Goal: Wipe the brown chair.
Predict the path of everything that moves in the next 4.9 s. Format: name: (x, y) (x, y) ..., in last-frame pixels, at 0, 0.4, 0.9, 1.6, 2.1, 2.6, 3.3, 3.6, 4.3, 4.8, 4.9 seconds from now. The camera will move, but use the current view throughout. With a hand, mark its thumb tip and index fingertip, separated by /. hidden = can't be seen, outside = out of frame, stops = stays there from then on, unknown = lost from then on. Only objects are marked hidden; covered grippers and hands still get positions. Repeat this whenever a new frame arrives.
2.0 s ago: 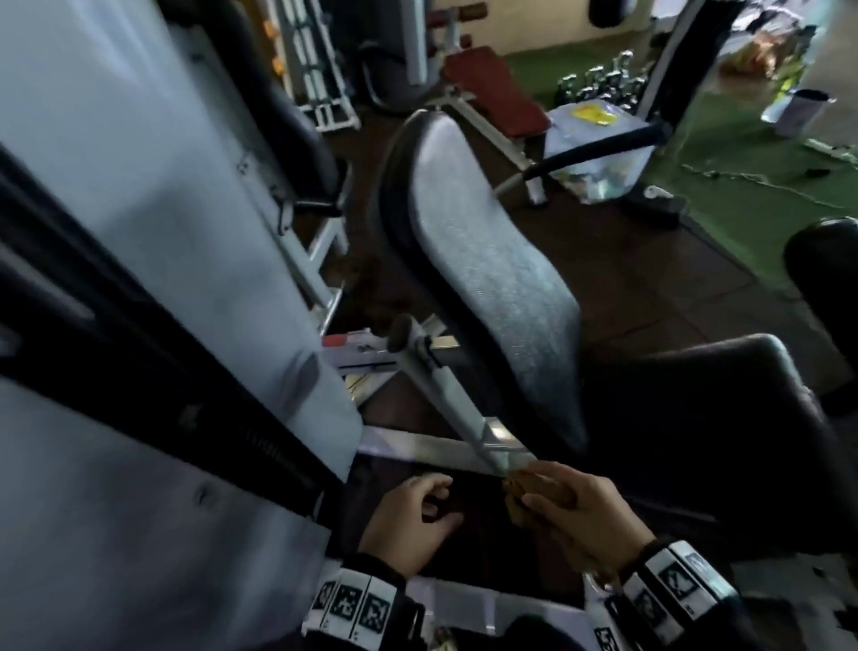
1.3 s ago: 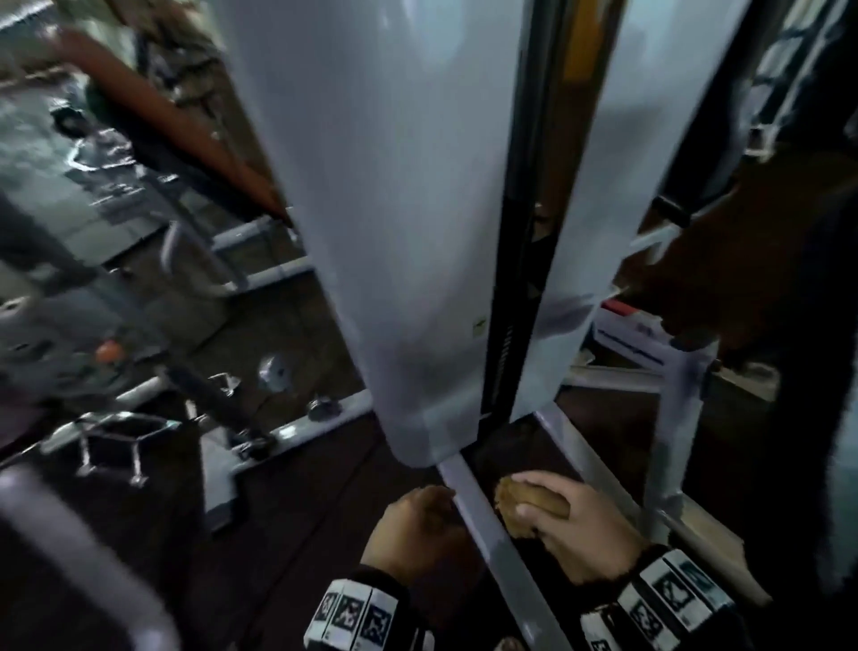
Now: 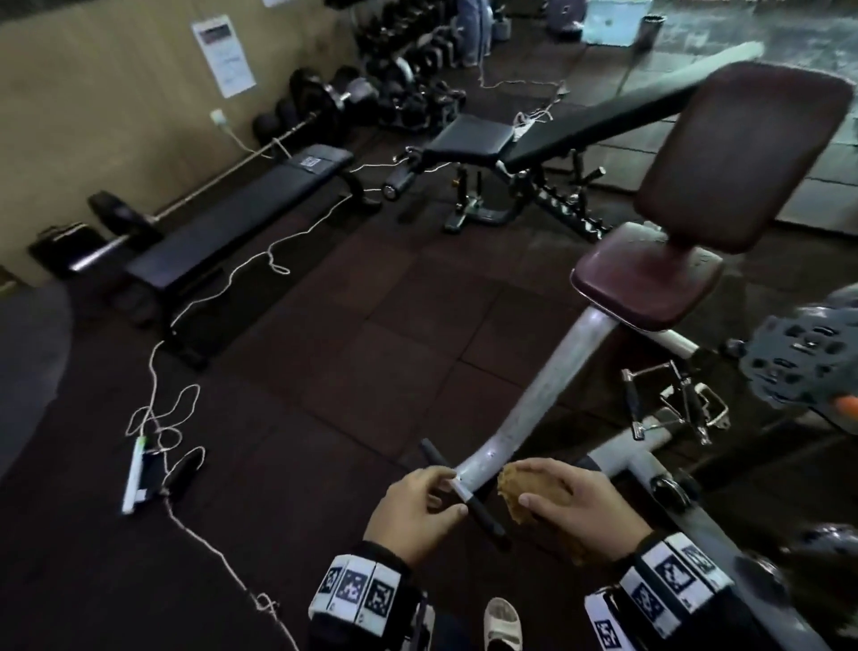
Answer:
mustard-brown cleaning cloth: (531, 491) (470, 416) (363, 301) (422, 201) (489, 169) (537, 152) (632, 200) (643, 235) (663, 299) (686, 302) (688, 291)
left hand: (466, 507)/(462, 474) (416, 440)/(411, 416) (325, 316)/(325, 306) (386, 208)/(390, 204) (461, 166)/(467, 161) (524, 147)/(532, 144) (615, 190)/(627, 192) (630, 215)/(639, 220) (626, 253)/(651, 250) stops
right hand: (521, 504)/(513, 471) (463, 426)/(453, 404) (358, 308)/(352, 291) (415, 209)/(414, 195) (480, 172)/(487, 166) (529, 152)/(541, 148) (615, 194)/(637, 198) (634, 232)/(653, 233) (640, 293)/(663, 299) (669, 295)/(691, 303) (668, 284)/(691, 291)

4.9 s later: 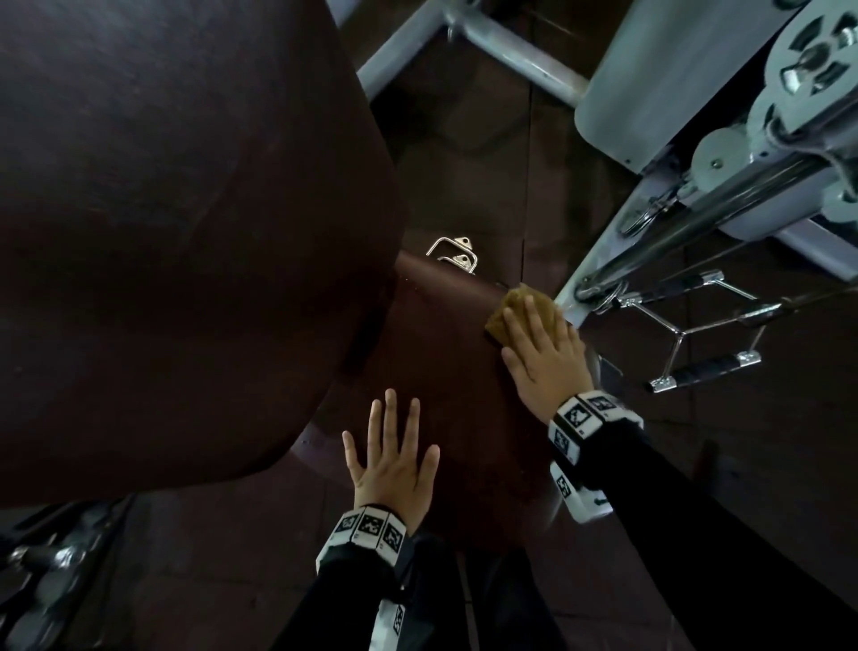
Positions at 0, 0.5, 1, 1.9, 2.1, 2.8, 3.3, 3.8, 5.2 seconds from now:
mustard-brown cleaning cloth: (521, 315) (560, 347) (507, 382) (537, 378) (534, 363) (542, 460) (459, 477) (501, 409) (411, 293)
left hand: (431, 445)/(408, 399) (433, 445)/(409, 398) (432, 443)/(408, 399) (433, 445)/(409, 399) (425, 449)/(405, 398) (400, 438)/(388, 394) stops
right hand: (506, 351)/(509, 310) (561, 384)/(551, 344) (514, 429)/(490, 395) (547, 423)/(527, 387) (535, 403)/(521, 365) (588, 508)/(531, 474) (490, 542)/(438, 504) (500, 455)/(480, 418) (394, 335)/(377, 304)

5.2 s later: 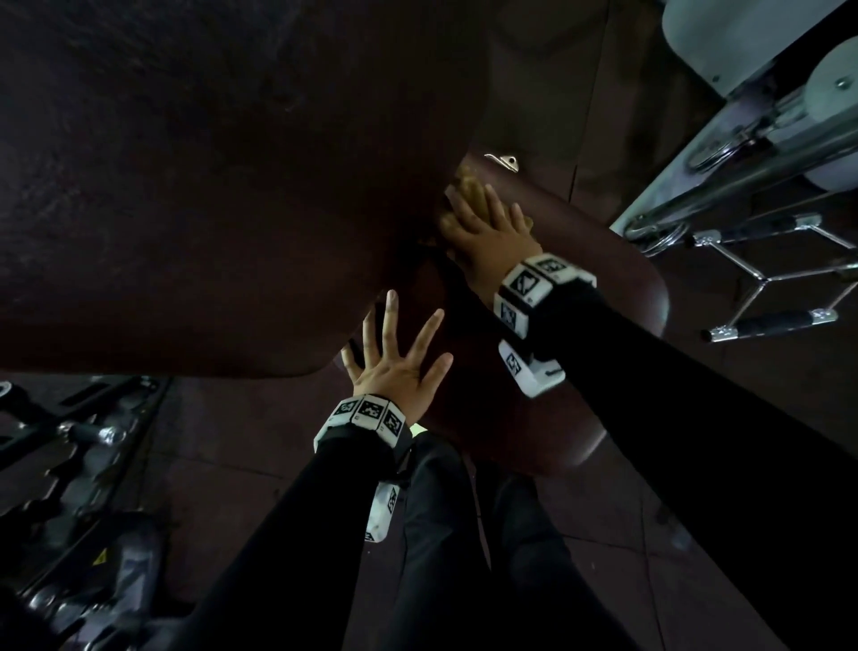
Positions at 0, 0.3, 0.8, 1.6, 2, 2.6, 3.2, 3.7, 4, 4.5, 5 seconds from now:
mustard-brown cleaning cloth: (473, 201) (509, 188) (469, 200) (474, 187) (525, 242) (490, 302) (402, 350) (432, 287) (389, 359) (422, 292) (483, 337)
left hand: (451, 355)/(439, 310) (452, 355)/(439, 309) (452, 355)/(442, 310) (453, 354)/(441, 310) (452, 355)/(438, 310) (542, 339)/(503, 279) (446, 372)/(399, 340) (448, 305)/(414, 264) (435, 388)/(393, 355) (436, 326)/(408, 281) (520, 375)/(490, 328)
right hand: (449, 249)/(433, 211) (502, 214)/(496, 169) (448, 244)/(433, 209) (454, 231)/(442, 196) (504, 281)/(508, 230) (569, 314)/(610, 268) stops

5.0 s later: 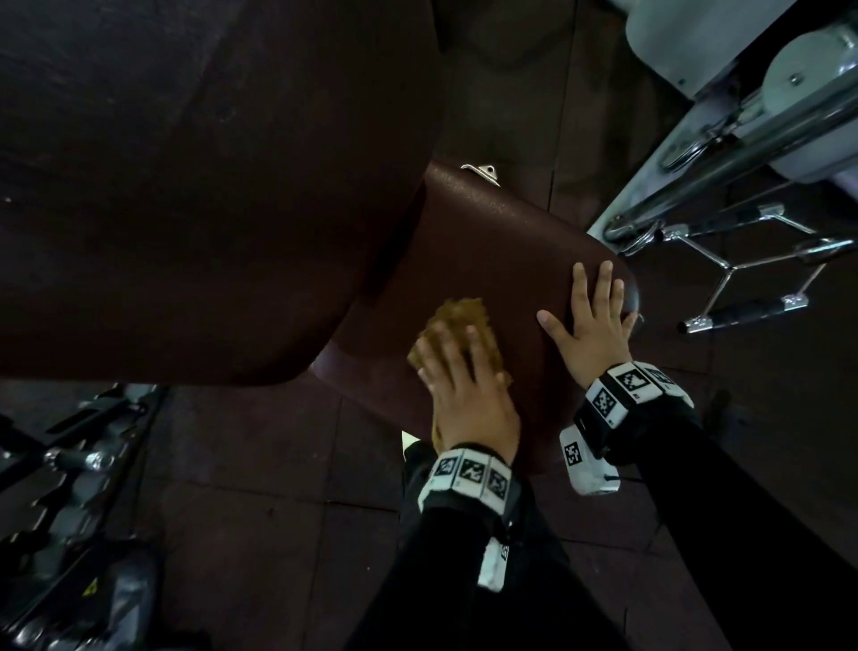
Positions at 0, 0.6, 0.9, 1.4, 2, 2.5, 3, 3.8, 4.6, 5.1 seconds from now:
mustard-brown cleaning cloth: (459, 338) (479, 350) (487, 319) (500, 230) (467, 178) (468, 175) (566, 246) (605, 290) (593, 364) (556, 432)
left hand: (497, 374)/(465, 329) (409, 349)/(383, 306) (409, 347)/(385, 305) (411, 345)/(383, 303) (412, 346)/(385, 306) (412, 346)/(385, 306) (412, 348)/(390, 314) (432, 347)/(385, 303) stops
right hand: (540, 312)/(577, 265) (467, 357)/(503, 305) (475, 331)/(498, 284) (482, 205)/(479, 176) (452, 168)/(440, 154) (463, 174)/(453, 162) (558, 214)/(555, 202) (611, 252)/(613, 241) (622, 329)/(639, 317) (580, 412)/(608, 392)

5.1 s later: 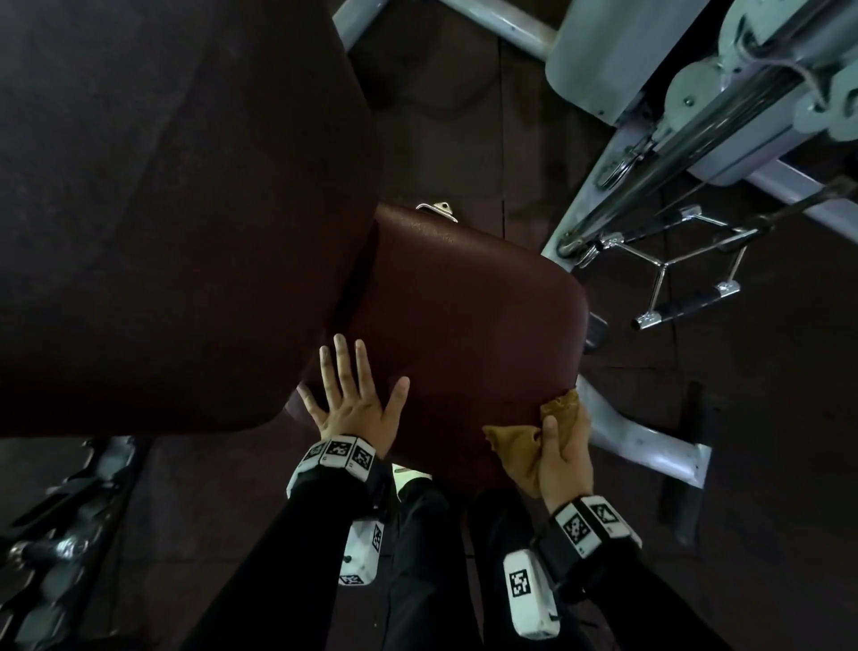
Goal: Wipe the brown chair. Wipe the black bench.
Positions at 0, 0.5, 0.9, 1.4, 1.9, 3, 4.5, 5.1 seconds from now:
mustard-brown cleaning cloth: (535, 440) (514, 398) (483, 416) (470, 413) (477, 481) (313, 423) (519, 551) outside
left hand: (406, 378)/(355, 340) (406, 377)/(356, 339) (422, 384)/(373, 358) (499, 429)/(446, 411) (490, 467)/(444, 487) (314, 402)/(280, 418) (562, 572)/(487, 487) outside/(523, 550)
right hand: (552, 416)/(575, 393) (509, 388)/(527, 339) (504, 383)/(507, 337) (520, 367)/(514, 313) (521, 368)/(516, 313) (519, 367)/(515, 314) (656, 470)/(614, 421) (698, 518)/(626, 450)

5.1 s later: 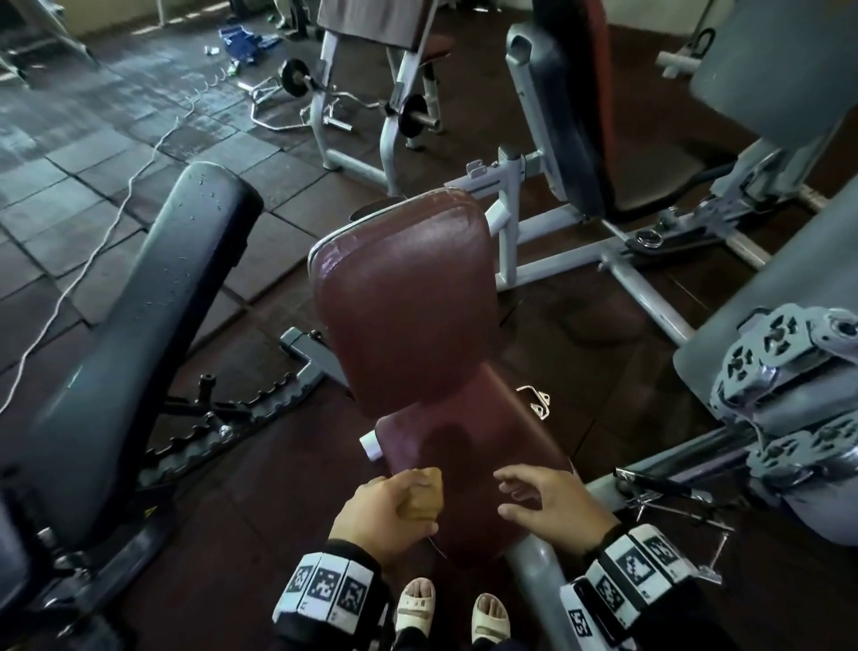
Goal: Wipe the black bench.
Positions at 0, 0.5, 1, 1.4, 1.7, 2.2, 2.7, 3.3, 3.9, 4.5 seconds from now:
mustard-brown cleaning cloth: (422, 495) (384, 499) (230, 492) (109, 468) (113, 426) (159, 295) (194, 200) (210, 190) (202, 218) (213, 185)
left hand: (437, 528)/(435, 476) (408, 526)/(395, 485) (253, 510)/(242, 478) (128, 483)/(123, 454) (129, 438)/(127, 413) (156, 298)/(157, 285) (189, 216)/(192, 200) (184, 258)/(187, 220) (174, 283)/(171, 242) (167, 292)/(166, 249)
right hand: (497, 510)/(490, 474) (464, 497)/(455, 475) (330, 470)/(323, 453) (221, 438)/(219, 424) (201, 401)/(197, 390) (193, 283)/(193, 282) (190, 210)/(206, 204) (216, 207)/(222, 181) (206, 245)/(197, 225) (217, 197)/(208, 179)

